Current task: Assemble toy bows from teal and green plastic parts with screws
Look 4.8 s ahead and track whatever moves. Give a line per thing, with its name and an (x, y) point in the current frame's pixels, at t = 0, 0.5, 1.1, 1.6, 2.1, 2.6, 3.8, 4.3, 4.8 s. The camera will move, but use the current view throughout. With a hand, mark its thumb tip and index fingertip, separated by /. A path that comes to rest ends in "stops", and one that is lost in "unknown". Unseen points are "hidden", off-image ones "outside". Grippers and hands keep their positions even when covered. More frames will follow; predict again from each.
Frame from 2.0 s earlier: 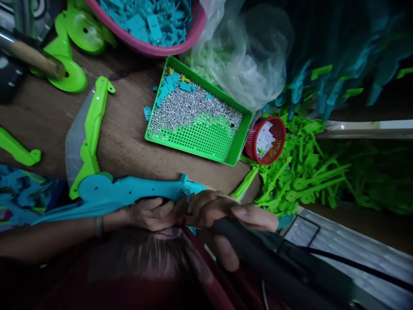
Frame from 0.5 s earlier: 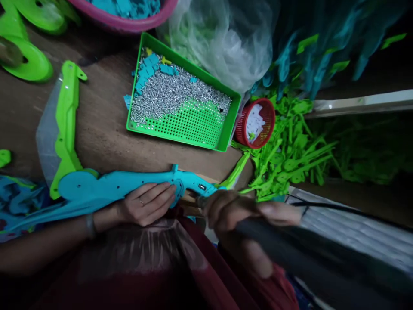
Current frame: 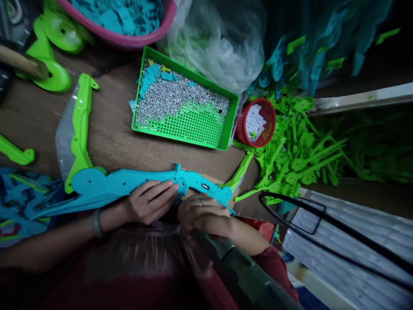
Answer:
teal toy bow with green limbs: (177, 183) (178, 185) (178, 185) (180, 190) (169, 177) (170, 177) (175, 179) (175, 178) (171, 180)
gray corded electric screwdriver: (240, 271) outside (321, 62) (317, 40) (405, 69) (289, 39) outside (363, 240) (318, 231)
left hand: (169, 203)/(178, 196) (174, 99)/(172, 107) (163, 64)/(162, 77) (219, 179)/(215, 186) (218, 187)/(202, 187) (203, 192)/(211, 184) (205, 190)/(206, 179) (198, 186)/(203, 180) (194, 187)/(198, 181)
right hand: (184, 221)/(182, 225) (309, 109)/(287, 105) (253, 72)/(262, 61) (267, 64)/(245, 53) (325, 130)/(278, 137) (233, 66)/(230, 53) (310, 209)/(335, 190) unknown

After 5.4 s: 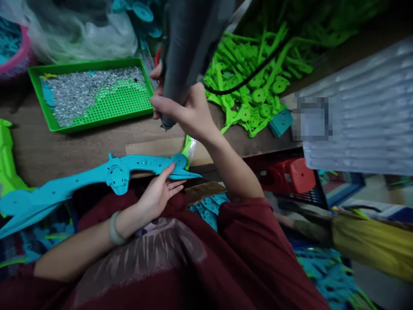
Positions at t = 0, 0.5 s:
gray corded electric screwdriver: (186, 53) (173, 44)
left hand: (174, 163)/(177, 165) (183, 173)/(179, 173)
right hand: (151, 103)/(154, 82) (142, 85)/(149, 66)

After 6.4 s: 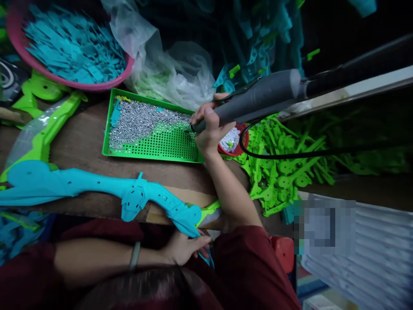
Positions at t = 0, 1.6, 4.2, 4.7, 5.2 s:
gray corded electric screwdriver: (252, 103) hidden (370, 173) (330, 98) (316, 111)

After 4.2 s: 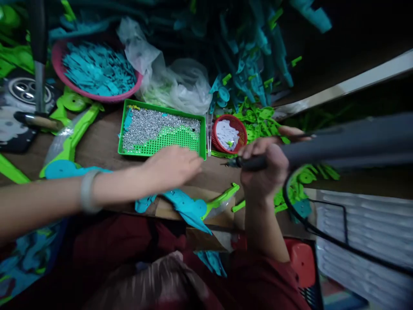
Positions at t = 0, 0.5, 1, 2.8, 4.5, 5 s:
teal toy bow with green limbs: (146, 196) (146, 196) (146, 196) (146, 195) (155, 197) (157, 193)
gray corded electric screwdriver: (329, 148) (297, 99) (290, 109) (234, 241) (222, 207) (262, 148)
left hand: (200, 173)/(198, 171) (192, 152)/(192, 148) (196, 157)/(189, 152) (186, 234)/(191, 234) (194, 233)/(199, 233) (187, 249)/(192, 247)
right hand: (272, 147)/(283, 140) (247, 104)/(248, 111) (237, 109)/(242, 106) (195, 217)/(189, 214) (166, 195)/(173, 179) (227, 156)/(229, 139)

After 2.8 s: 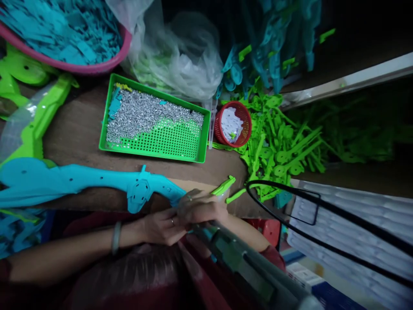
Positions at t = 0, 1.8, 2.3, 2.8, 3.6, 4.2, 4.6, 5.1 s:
teal toy bow with green limbs: (139, 187) (150, 188) (152, 185) (153, 179) (152, 211) (169, 203) (159, 217) (164, 218)
gray corded electric screwdriver: (248, 269) (237, 230) (314, 169) (269, 167) (244, 169) (246, 129) stops
left hand: (184, 230)/(188, 229) (190, 226)/(195, 225) (185, 247)/(189, 244) outside (22, 255)/(51, 240) (60, 242)/(77, 227) (74, 253)/(88, 236) (43, 252)/(82, 232)
right hand: (200, 233)/(193, 228) (165, 205)/(173, 184) (254, 171)/(261, 148) (188, 173)/(204, 146) (213, 163)/(225, 147) (205, 151)/(211, 140) (34, 231)/(48, 207) (43, 242)/(52, 210)

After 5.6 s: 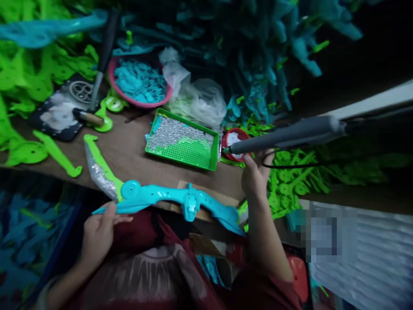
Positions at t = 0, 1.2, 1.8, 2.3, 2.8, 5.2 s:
teal toy bow with green limbs: (190, 201) hidden (198, 198) (198, 198) (198, 198) (193, 200)
gray corded electric screwdriver: (287, 136) (260, 123) (340, 117) (352, 108) (329, 114) (194, 187)
right hand: (244, 156)/(259, 144) (235, 128)/(237, 123) (262, 128)/(270, 116) (281, 127)/(295, 116) (264, 126)/(276, 118) (176, 198)/(184, 183)

